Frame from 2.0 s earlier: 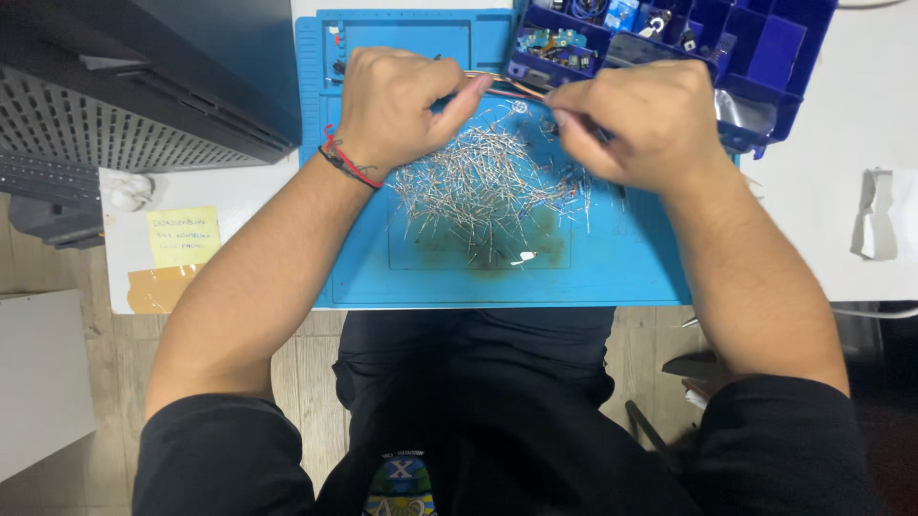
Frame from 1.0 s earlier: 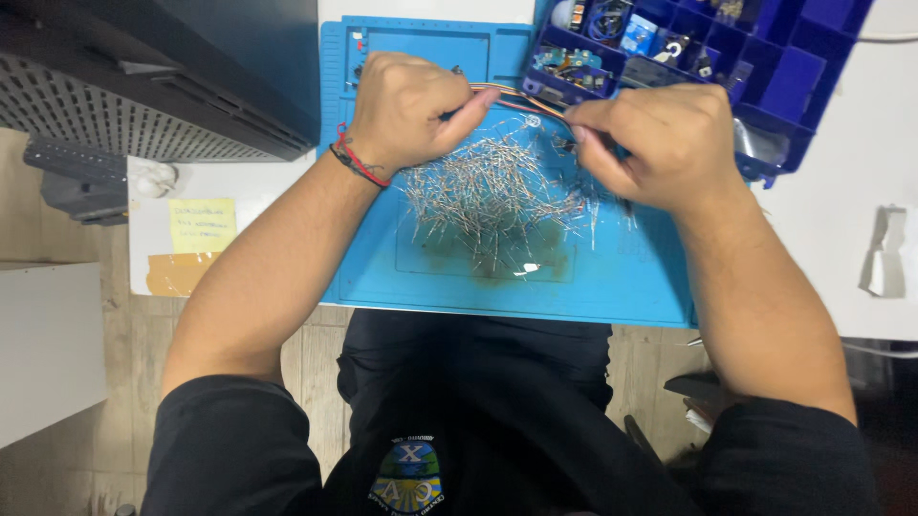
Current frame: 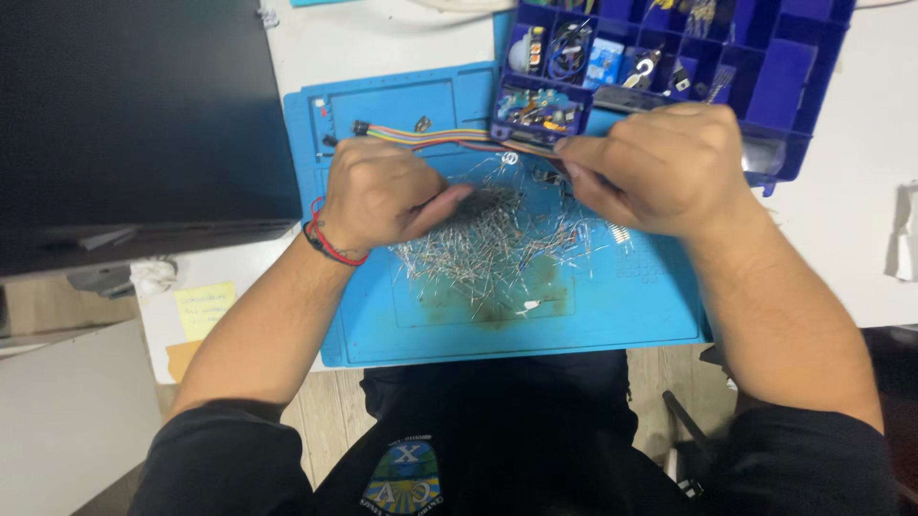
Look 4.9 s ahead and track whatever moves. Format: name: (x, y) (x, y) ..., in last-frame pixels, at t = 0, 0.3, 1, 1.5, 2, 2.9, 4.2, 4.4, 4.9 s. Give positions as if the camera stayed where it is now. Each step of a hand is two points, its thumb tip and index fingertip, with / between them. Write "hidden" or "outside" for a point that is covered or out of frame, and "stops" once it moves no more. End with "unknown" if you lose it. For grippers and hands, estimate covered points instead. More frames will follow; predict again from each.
left hand: (469, 187)/(419, 206) (476, 199)/(409, 206) (473, 245)/(395, 231) (340, 364)/(306, 389) (413, 321)/(400, 278) (472, 297)/(489, 198) (466, 249)/(430, 247) (466, 246)/(417, 246) (465, 245)/(433, 240)
right hand: (571, 152)/(569, 149) (566, 182)/(554, 178) (569, 167)/(565, 173) (702, 302)/(692, 300) (508, 301)/(504, 252) (505, 298)/(512, 232) (465, 381)/(467, 312) (503, 357)/(526, 295) (477, 335)/(498, 259)

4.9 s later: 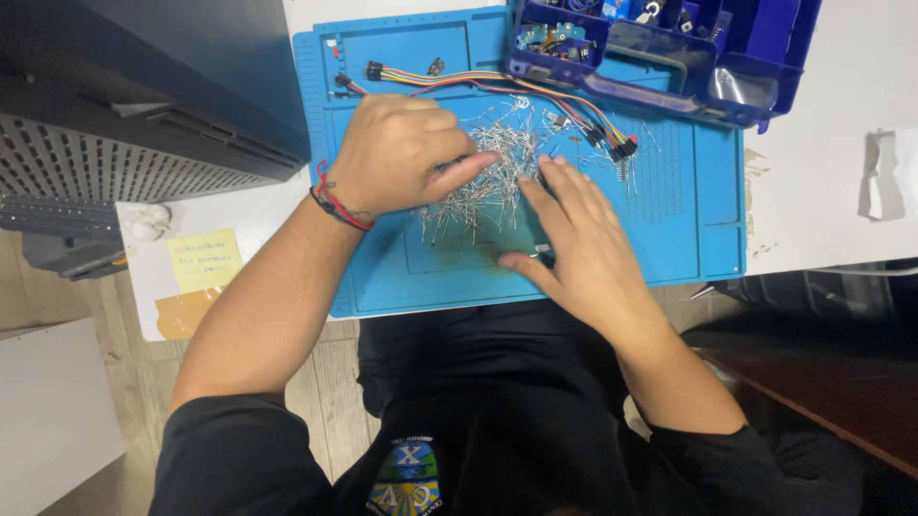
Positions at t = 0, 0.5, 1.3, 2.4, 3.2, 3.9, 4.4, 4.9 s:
small electronic component with wire leads: hidden hidden hidden (536, 152) (522, 163) (601, 82) hidden hidden
left hand: (495, 157)/(461, 160) (510, 215)/(524, 170) (516, 216)/(514, 175) (523, 229)/(524, 165) (521, 170)/(509, 158) (509, 156)/(501, 158) (510, 159)/(517, 153) (505, 153)/(518, 149)
right hand: (503, 263)/(523, 181) (559, 199)/(564, 154) (544, 163)/(532, 145) (551, 155)/(547, 141) (530, 158)/(527, 155) (631, 72)/(620, 73) unknown

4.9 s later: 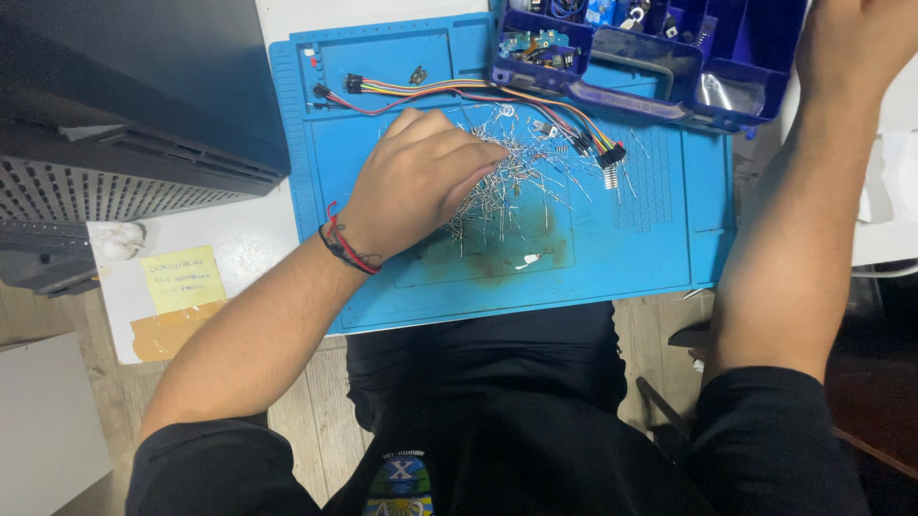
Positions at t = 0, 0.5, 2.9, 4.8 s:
left hand: (491, 163)/(505, 159) (492, 161)/(498, 136) (498, 168)/(494, 169) (500, 170)/(496, 149)
right hand: outside/(859, 7) (541, 173)/(547, 135) (685, 38)/(690, 22) outside/(822, 22)

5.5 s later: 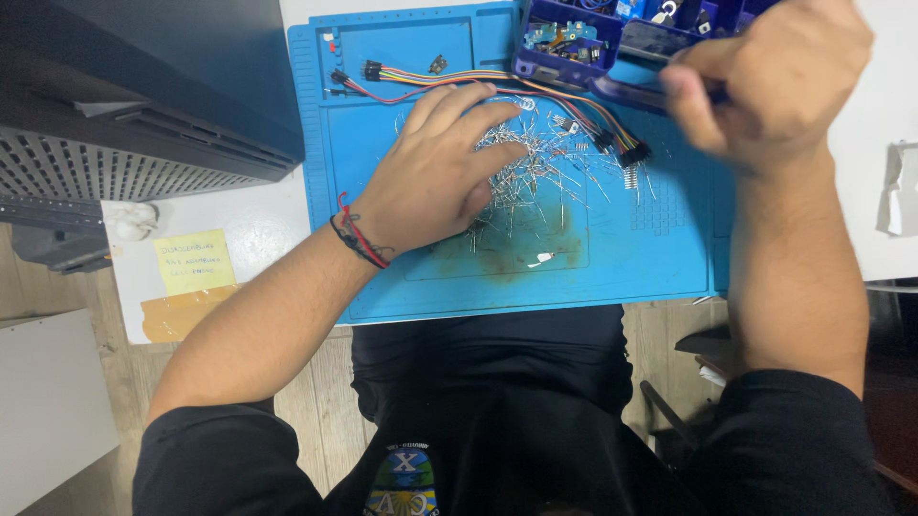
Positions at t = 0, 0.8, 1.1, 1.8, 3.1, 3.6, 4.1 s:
left hand: (480, 178)/(519, 152) (506, 200)/(499, 200) (506, 200)/(498, 193) (513, 183)/(514, 188) (514, 157)/(500, 156) (514, 162)/(496, 163) (455, 145)/(492, 142)
right hand: (675, 64)/(688, 67) (542, 200)/(546, 194) (541, 182)/(538, 166) (552, 152)/(548, 145) unknown

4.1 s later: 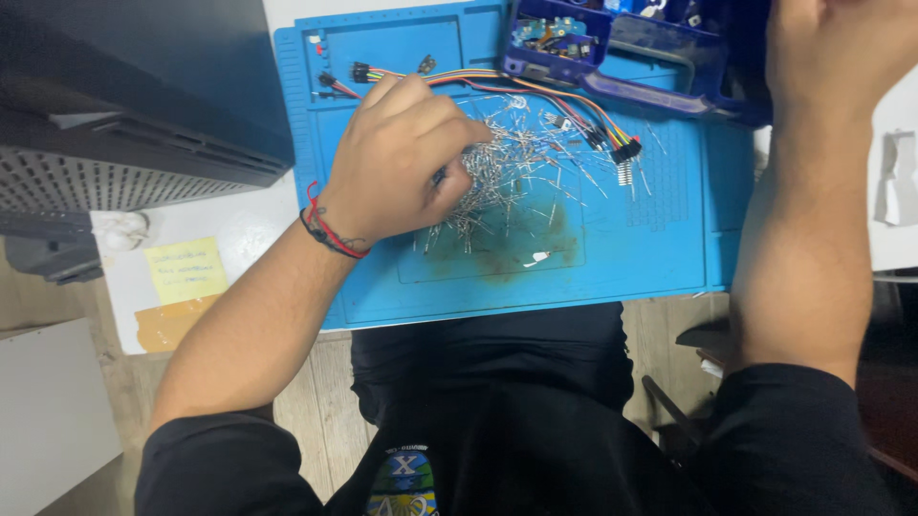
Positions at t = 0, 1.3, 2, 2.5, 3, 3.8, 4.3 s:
small electronic component with wire leads: hidden (507, 141) (538, 136) hidden hidden hidden hidden
left hand: (445, 144)/(483, 141) (491, 140)/(489, 146) (495, 141)/(483, 146) (491, 138)/(485, 141) (460, 139)/(476, 118) (493, 168)/(478, 139) (490, 150)/(476, 151)
right hand: outside/(820, 7) (515, 139)/(525, 125) (544, 111)/(560, 120) unknown

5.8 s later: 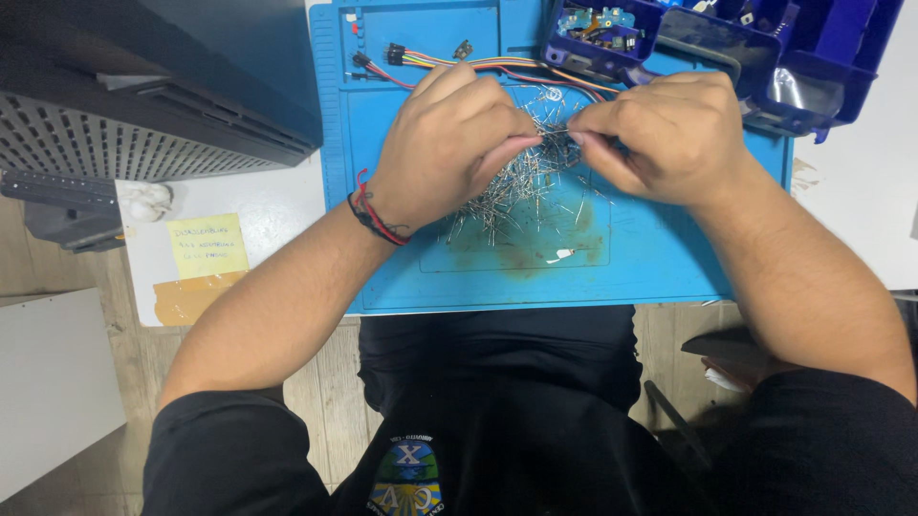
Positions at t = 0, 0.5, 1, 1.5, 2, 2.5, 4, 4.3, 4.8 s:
small electronic component with wire leads: hidden hidden hidden hidden hidden (544, 139) (543, 152) stops
left hand: (540, 135)/(528, 136) (537, 127)/(520, 111) (524, 122)/(515, 125) (516, 150)/(517, 124) (520, 129)/(517, 129) (536, 134)/(533, 135) (545, 154)/(533, 147) (544, 153)/(535, 148) (539, 148)/(532, 155)
right hand: (576, 119)/(582, 123) outside/(778, 19) outside/(803, 11) (616, 76)/(618, 53) (563, 126)/(563, 109) (552, 136)/(562, 127) (551, 146)/(556, 143) (555, 148)/(556, 144) (555, 152)/(557, 151)

